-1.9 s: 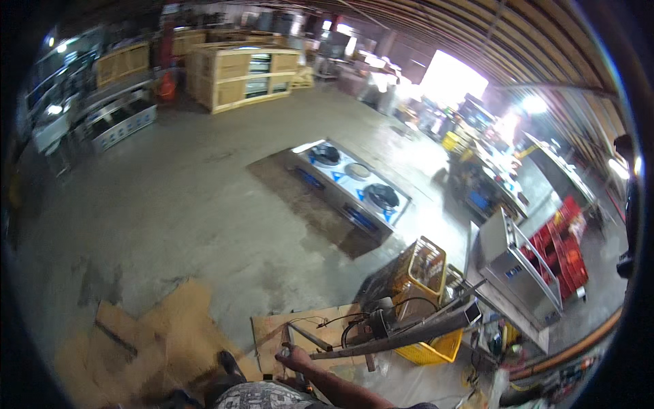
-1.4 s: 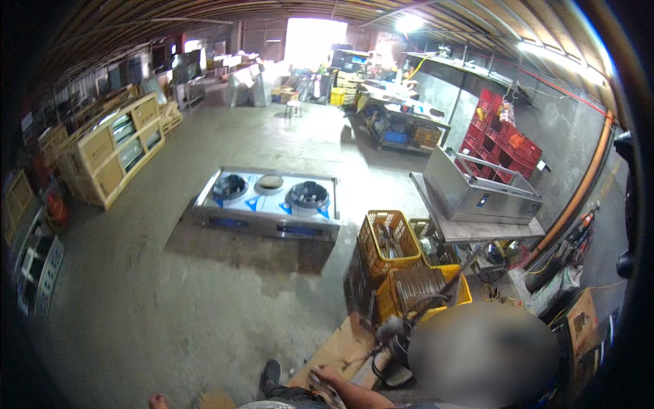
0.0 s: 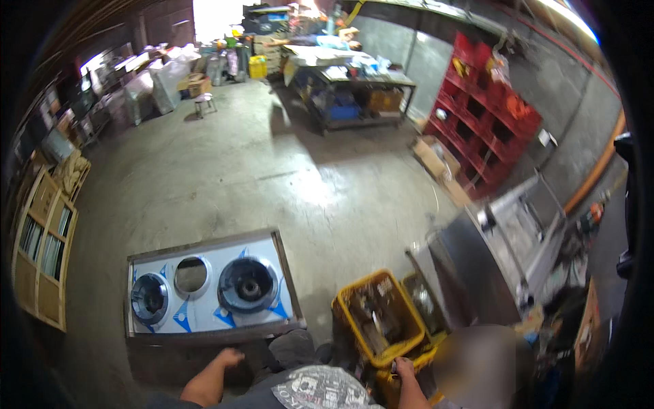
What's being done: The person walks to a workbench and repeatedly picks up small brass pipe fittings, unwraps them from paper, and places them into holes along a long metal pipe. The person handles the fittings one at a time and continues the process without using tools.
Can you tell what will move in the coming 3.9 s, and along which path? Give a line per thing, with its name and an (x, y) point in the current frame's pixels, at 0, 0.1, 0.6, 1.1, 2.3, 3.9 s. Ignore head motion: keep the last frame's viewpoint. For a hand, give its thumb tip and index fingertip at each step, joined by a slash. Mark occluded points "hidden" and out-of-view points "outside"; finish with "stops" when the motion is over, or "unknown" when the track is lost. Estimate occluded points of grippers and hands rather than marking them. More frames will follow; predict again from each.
round silver metal piece: (395, 367) (404, 333) (377, 258) (355, 204) hidden (258, 59)
left hand: (245, 357)/(241, 361) (248, 360)/(245, 365) (272, 261)/(269, 265) (241, 173)/(239, 177) (228, 106)/(226, 110) (224, 86)/(223, 88)
right hand: (395, 358)/(395, 361) (404, 323)/(405, 326) (371, 258)/(373, 267) (355, 195)/(352, 203) (298, 111)/(298, 113) (258, 58)/(258, 60)

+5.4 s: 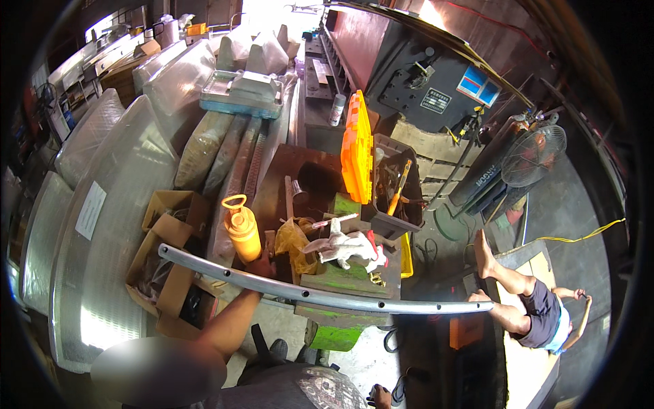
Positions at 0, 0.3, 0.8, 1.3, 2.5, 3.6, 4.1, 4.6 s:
crumpled white sealant tube: hidden hidden (271, 304) (301, 354) (340, 376) (359, 374) (358, 391) (354, 387)
round silver metal piece: (373, 395) (373, 394) (383, 355) (387, 326) (336, 255) (354, 262) stops
left hand: (273, 265)/(266, 250) (280, 271)/(275, 261) (277, 307)/(273, 300) (314, 358)/(302, 355) (360, 372)/(345, 367) (363, 377)/(369, 364) (355, 399)/(349, 384) (363, 383)/(339, 377)
right hand: (375, 386)/(372, 388) (376, 386)/(372, 387) (378, 353)/(383, 349) (381, 337)/(386, 318) (336, 268)/(323, 250) (362, 380)/(362, 371) (349, 397)/(357, 387) (349, 395)/(358, 387)

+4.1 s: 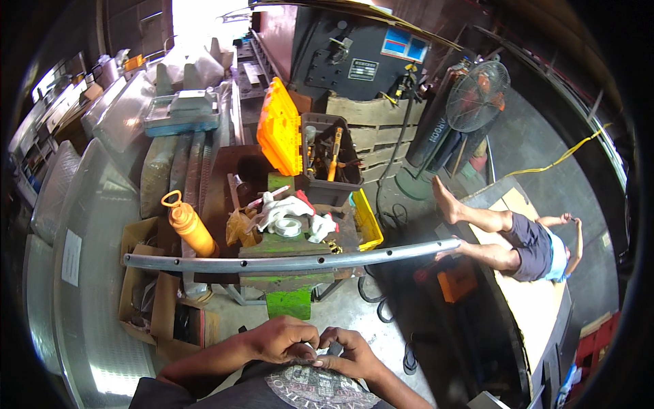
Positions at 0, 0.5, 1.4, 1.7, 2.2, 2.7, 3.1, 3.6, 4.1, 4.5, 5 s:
crumpled white sealant tube: (321, 354) (316, 350) (317, 350) (312, 347) (316, 342) (319, 339) (311, 350) (339, 352) (387, 325) (402, 312) (410, 296)
small white tube cap: hidden hidden hidden hidden (308, 334) (310, 333) (333, 330) (358, 325) (379, 320) (371, 300) hidden
left hand: (314, 361)/(311, 348) (319, 342)/(300, 344) (309, 352)/(310, 341) (309, 333)/(297, 351) (310, 341)/(310, 332) (310, 339)/(311, 330) (314, 333)/(301, 348) (340, 341)/(328, 349) (382, 322)/(381, 320) (369, 297)/(370, 301) (316, 267)/(309, 264)
right hand: (313, 362)/(321, 351) (311, 359)/(321, 350) (318, 353)/(315, 352) (315, 354)/(317, 345) (318, 349)/(313, 342) (319, 348)/(323, 340) (317, 358)/(323, 349) (344, 360)/(347, 350) (395, 331)/(397, 322) (410, 313)/(408, 307) (414, 302)/(416, 293)

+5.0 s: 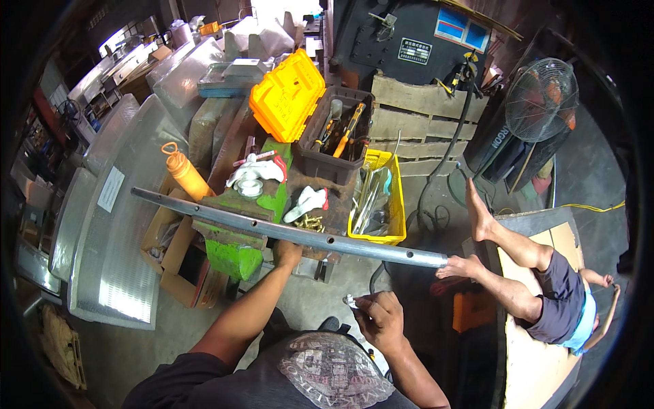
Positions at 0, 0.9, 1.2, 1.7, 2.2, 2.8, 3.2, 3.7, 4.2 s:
crumpled white sealant tube: (350, 303) (354, 297) (332, 284) (345, 285) (343, 289) (339, 309) (349, 297) (339, 300) (336, 310)
left hand: (301, 240)/(297, 236) (319, 273)/(318, 265) (337, 288)/(343, 279) (348, 294)/(347, 292) (346, 299)/(342, 305) (343, 308)/(337, 316) (343, 318)/(339, 328) (332, 312)/(327, 327) (335, 315)/(338, 325)
right hand: (355, 312)/(357, 302) (358, 306)/(362, 300) (336, 305)/(340, 287) (344, 303)/(346, 315) (341, 309)/(344, 323) (339, 323)/(340, 330) (346, 313)/(337, 317) (340, 314)/(340, 322) (336, 321)/(333, 326)

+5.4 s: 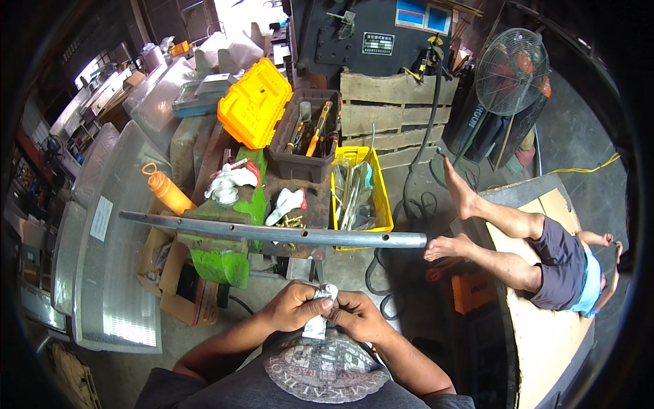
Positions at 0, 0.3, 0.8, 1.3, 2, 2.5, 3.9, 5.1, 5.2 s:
left hand: (330, 303)/(322, 311) (330, 303)/(325, 314) (327, 305)/(318, 317) (329, 306)/(312, 319) (327, 305)/(313, 319) (325, 308)/(314, 321) (308, 245)/(305, 238) (266, 313)/(280, 286) (262, 315)/(279, 286)
right hand: (323, 310)/(327, 317) (323, 314)/(326, 318) (334, 312)/(333, 278) (337, 317)/(334, 283) (337, 317)/(332, 284) (336, 320)/(329, 288) (375, 309)/(375, 299) (279, 319)/(276, 299) (276, 320)/(271, 301)

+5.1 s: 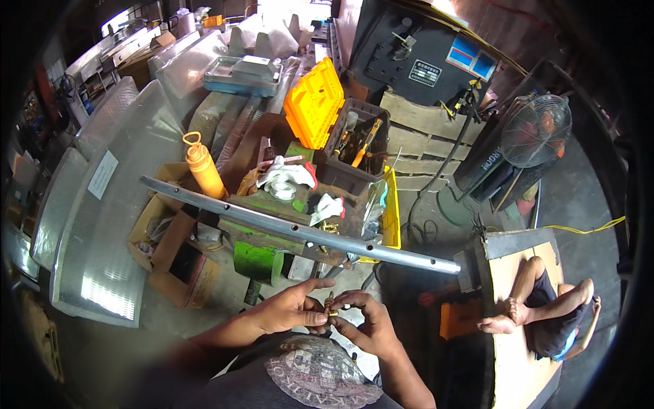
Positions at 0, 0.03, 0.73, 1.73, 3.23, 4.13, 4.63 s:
brass valve fitting: (329, 310) (327, 311) (294, 315) (290, 333) (307, 315) (309, 311) (312, 271)
left hand: (323, 317)/(332, 290) (319, 318)/(331, 290) (285, 318)/(305, 301) (276, 323)/(289, 322) (300, 322)/(311, 298) (311, 300)/(305, 282) (302, 267)/(305, 247)
right hand: (334, 323)/(339, 304) (331, 324)/(335, 305) (312, 350)/(318, 310) (304, 362)/(308, 314) (309, 356)/(315, 321) (308, 349)/(319, 311) (327, 351)/(337, 318)

